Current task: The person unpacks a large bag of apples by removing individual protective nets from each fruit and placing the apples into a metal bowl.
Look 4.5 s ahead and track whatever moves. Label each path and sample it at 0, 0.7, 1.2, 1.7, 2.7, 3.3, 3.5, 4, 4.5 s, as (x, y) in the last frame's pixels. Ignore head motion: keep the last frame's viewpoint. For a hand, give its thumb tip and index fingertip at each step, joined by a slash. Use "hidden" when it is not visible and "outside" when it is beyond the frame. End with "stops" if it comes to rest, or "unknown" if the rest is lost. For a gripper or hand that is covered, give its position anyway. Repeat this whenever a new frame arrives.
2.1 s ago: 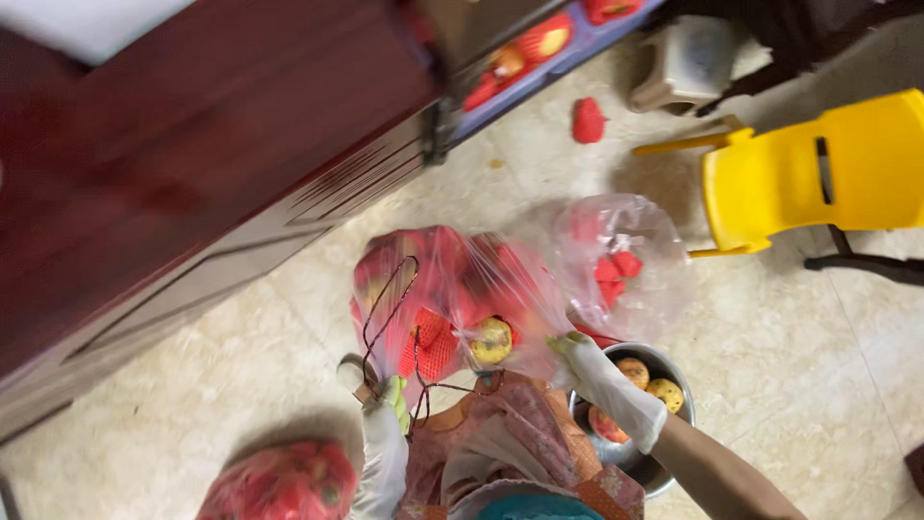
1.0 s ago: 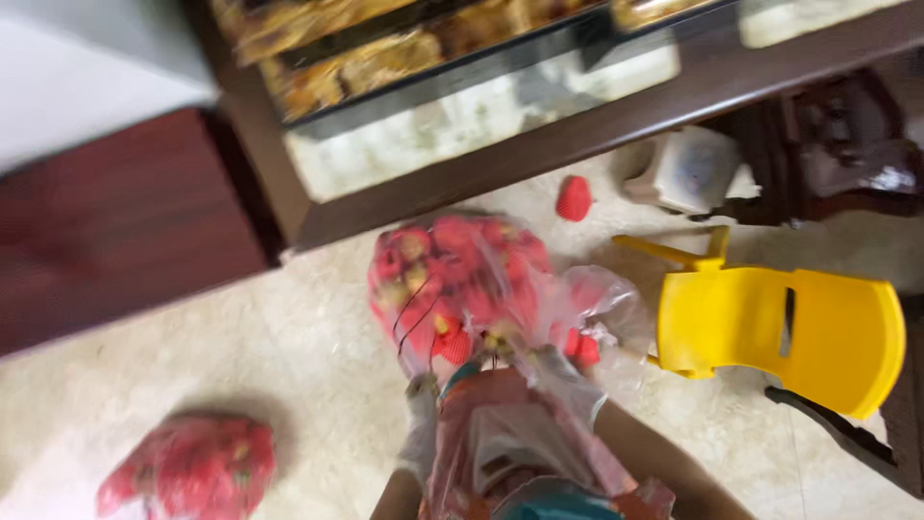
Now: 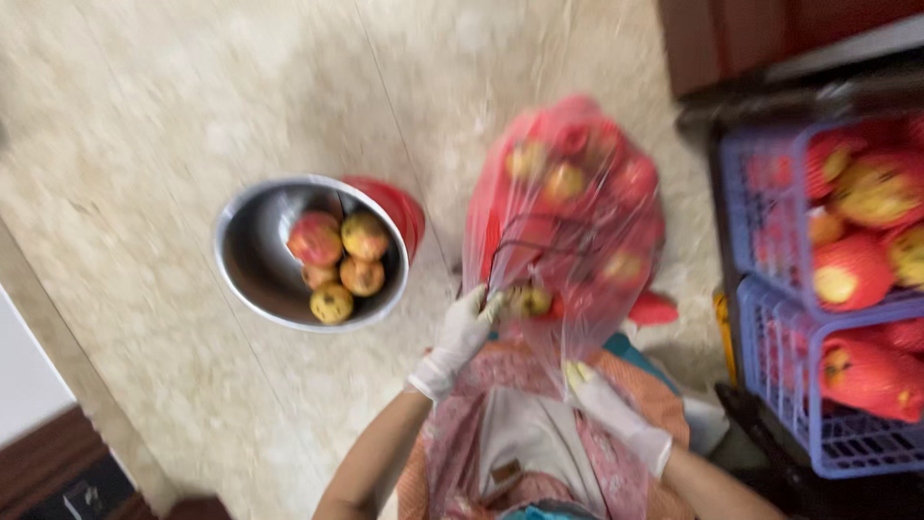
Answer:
large pink plastic bag of fruit: (563, 224) (557, 223) (551, 264) (544, 249) stops
dark red twisted string: (527, 246) (512, 256) (460, 315) (582, 304) (497, 346) outside outside (325, 485) hidden
small clear bag of red nets: hidden hidden hidden hidden (468, 288) (447, 302) (452, 308) (409, 363) (430, 346)
left hand: (500, 294)/(494, 293) (487, 314)/(487, 313) (505, 358)/(497, 336) (488, 376)/(466, 358) (422, 278)/(412, 273) (423, 352)/(426, 332) (392, 333)/(403, 316) (376, 379)/(364, 369) (342, 372)/(346, 362)
right hand: (569, 375)/(569, 365) (552, 324)/(556, 323) (528, 383)/(519, 349) (631, 343)/(619, 335) (535, 379)/(527, 380) outside outside (393, 471)/(385, 477) (483, 387)/(481, 362)

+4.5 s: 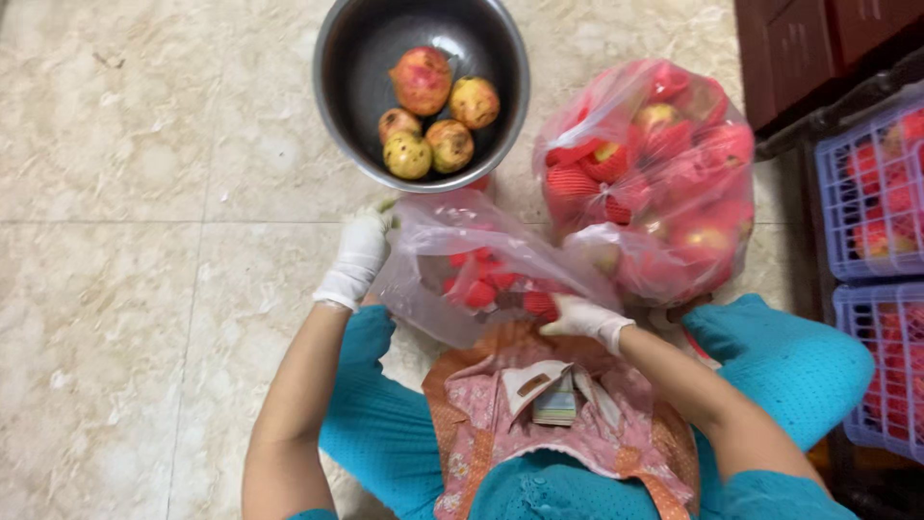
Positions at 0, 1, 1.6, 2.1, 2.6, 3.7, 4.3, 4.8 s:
large pink plastic bag of fruit: (650, 181) (641, 163) (633, 164) (668, 174) (647, 196) (637, 196) (643, 187) (633, 185)
small clear bag of red nets: (484, 267) (486, 240) stops
large yellow blemished fruit: (601, 257) (601, 257) (601, 257) (601, 257) (601, 257) (671, 227) (586, 223) (552, 222)
left hand: (387, 228)/(398, 216) (624, 334)/(630, 328) (596, 216)/(586, 204) (596, 246)/(593, 246) (579, 261)/(579, 258) (544, 249)/(542, 247) (551, 206)/(580, 205) (509, 210)/(544, 204)
right hand: (543, 329)/(541, 304) (621, 195)/(643, 195) (636, 208)/(644, 219) (868, 162)/(838, 178) (728, 300)/(734, 302) (719, 234)/(667, 207) (649, 247)/(642, 236) (617, 270)/(623, 254)

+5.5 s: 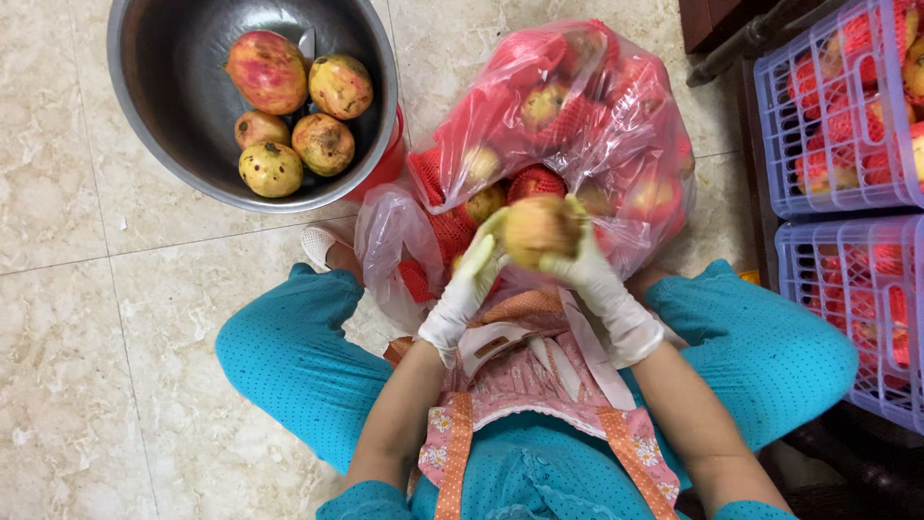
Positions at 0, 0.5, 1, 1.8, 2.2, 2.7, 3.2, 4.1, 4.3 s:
large yellow blemished fruit: (540, 231) (679, 206) (693, 217) (620, 236) (659, 217) (703, 215) (702, 260) (667, 211) (684, 209)
red foam net sleeve: hidden (572, 238) (552, 197) (548, 213) (626, 188) (695, 172) (603, 176) (611, 167) (624, 181)
left hand: (480, 234)/(498, 212) (556, 239)/(548, 219) (523, 181)/(511, 189) (545, 195)/(539, 183) (604, 230)/(613, 212) (630, 266)/(637, 242) (580, 156)/(579, 129) (593, 205)/(582, 180) (621, 220)/(608, 199)
right hand: (565, 257)/(575, 193) (761, 211)/(690, 174) (772, 226)/(678, 176) (647, 242)/(619, 197) (614, 224)/(680, 195) (645, 239)/(734, 192) (772, 270)/(688, 185) (692, 223)/(669, 183) (691, 221)/(675, 186)

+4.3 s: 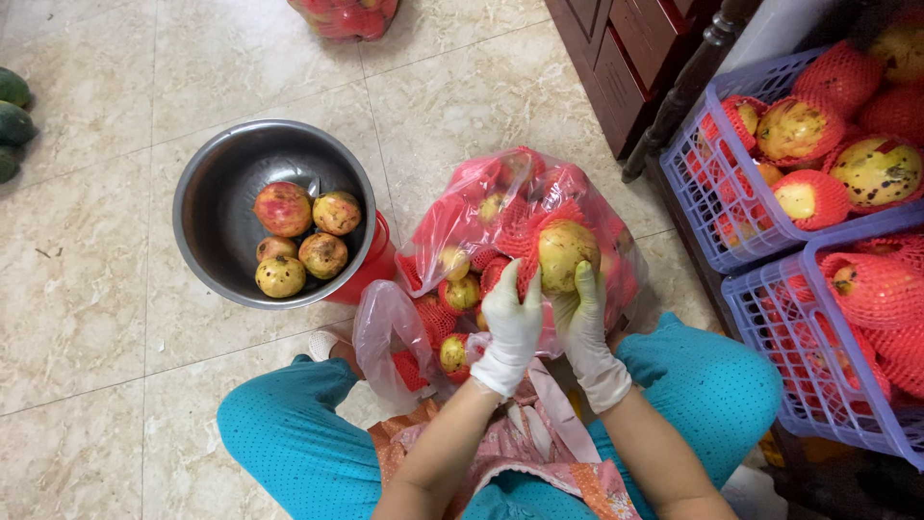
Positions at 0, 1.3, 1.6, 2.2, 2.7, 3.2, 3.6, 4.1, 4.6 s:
large pink plastic bag of fruit: (517, 246) (517, 246) (517, 246) (517, 246) (517, 246) (532, 264) (509, 251) stops
large yellow blemished fruit: (566, 256) (606, 253) (838, 214) hidden hidden hidden hidden hidden hidden
red foam net sleeve: (528, 246) (603, 246) (845, 209) hidden hidden hidden hidden hidden hidden
yellow-green fruit in red net: (458, 354) (458, 354) (458, 354) hidden hidden (465, 358) (469, 354) (483, 330) (483, 320)
left hand: (534, 276)/(519, 260) (631, 320)/(635, 293) (657, 328)/(669, 291) (492, 269)/(485, 250) (467, 339)/(471, 332) (476, 347)/(442, 370) (475, 345)/(450, 360) (483, 330)/(462, 336) (456, 296)/(478, 294)
right hand: (582, 267)/(573, 246) (606, 278)/(650, 237) (837, 231)/(888, 207) unknown

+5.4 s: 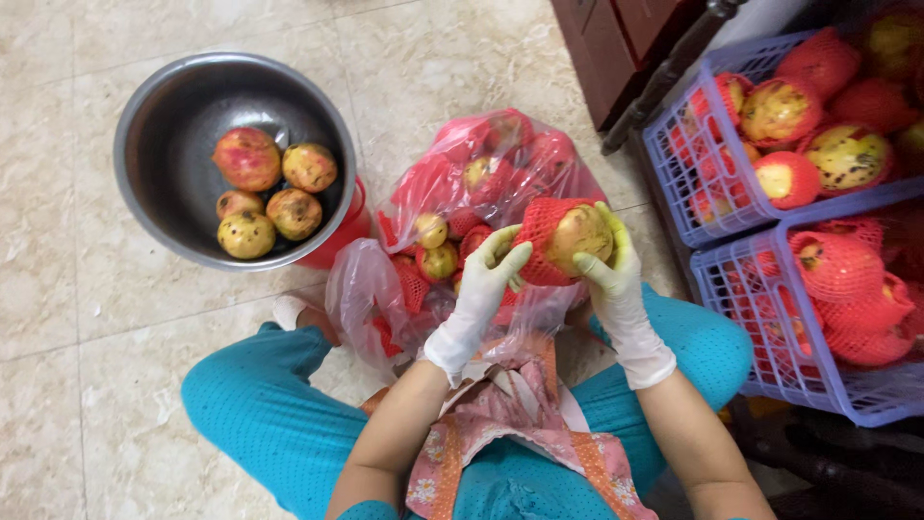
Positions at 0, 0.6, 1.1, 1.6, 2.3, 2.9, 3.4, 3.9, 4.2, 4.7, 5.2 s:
yellow-green fruit in red net: (566, 240) (633, 247) (881, 86) hidden hidden hidden (854, 84) stops
reddish fruit in red net: (476, 243) (476, 243) (476, 243) (476, 243) (476, 256) (489, 256) (518, 246) (635, 242) (682, 233) (902, 143) hidden
left hand: (526, 250)/(524, 229) (661, 318)/(626, 243) (504, 260)/(481, 225) (445, 290)/(443, 281) (467, 260)/(460, 264) (463, 236)/(485, 237) (497, 243)/(489, 226) (632, 349)/(651, 327) (606, 341)/(624, 320) (523, 279)/(522, 248) (446, 300)/(439, 292)
right hand: (577, 258)/(597, 206) (701, 237)/(640, 219) outside (609, 160)/(613, 138) (478, 267)/(501, 244) (528, 274)/(524, 234) (520, 272)/(549, 212) (683, 241)/(593, 201) (730, 240)/(640, 184) outside (620, 185)/(636, 155)

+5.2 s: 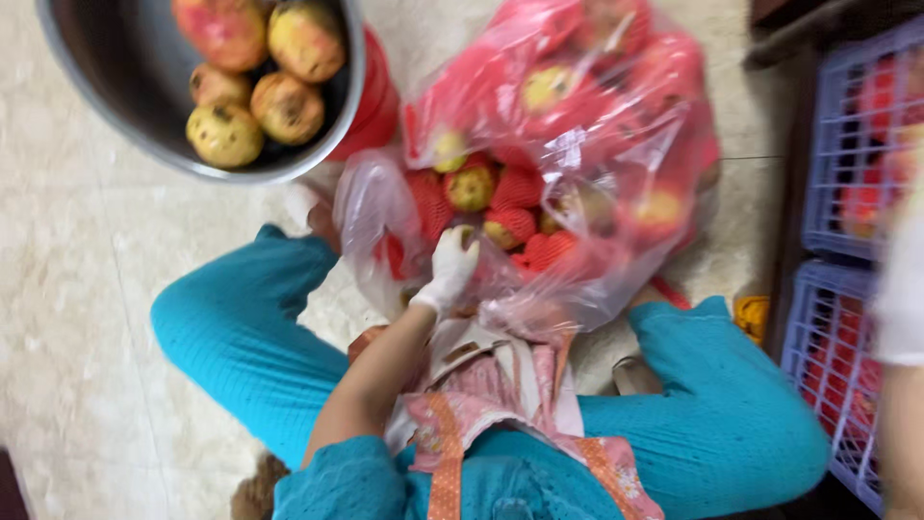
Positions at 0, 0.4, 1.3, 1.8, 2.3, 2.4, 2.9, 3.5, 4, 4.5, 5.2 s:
yellow-green fruit in red net: (471, 185) (467, 192) (525, 216) (552, 238) (745, 219) (856, 163) hidden hidden hidden outside outside
red-yellow fruit in red net: (429, 202) (429, 202) (429, 202) (429, 202) (429, 202) (429, 202) (429, 202) (423, 184) (489, 221) (611, 295) (612, 268)
left hand: (476, 245)/(470, 232) (424, 232)/(411, 217) (472, 193)/(510, 184) (509, 212)/(541, 207) (698, 244)/(689, 145) (690, 254)/(690, 161) (461, 241)/(456, 230) (447, 193)/(432, 193) (459, 247)/(496, 182) (557, 273)/(559, 234) (601, 318)/(585, 306)
right hand: (767, 204)/(821, 156) (467, 228)/(484, 176) (542, 240)/(557, 186) (587, 279)/(591, 274) (833, 262)/(817, 168) (912, 192)/outside (860, 68)/(893, 37) (493, 286)/(483, 254) (565, 236)/(546, 222) (658, 350)/(656, 240) (664, 313)/(683, 271)

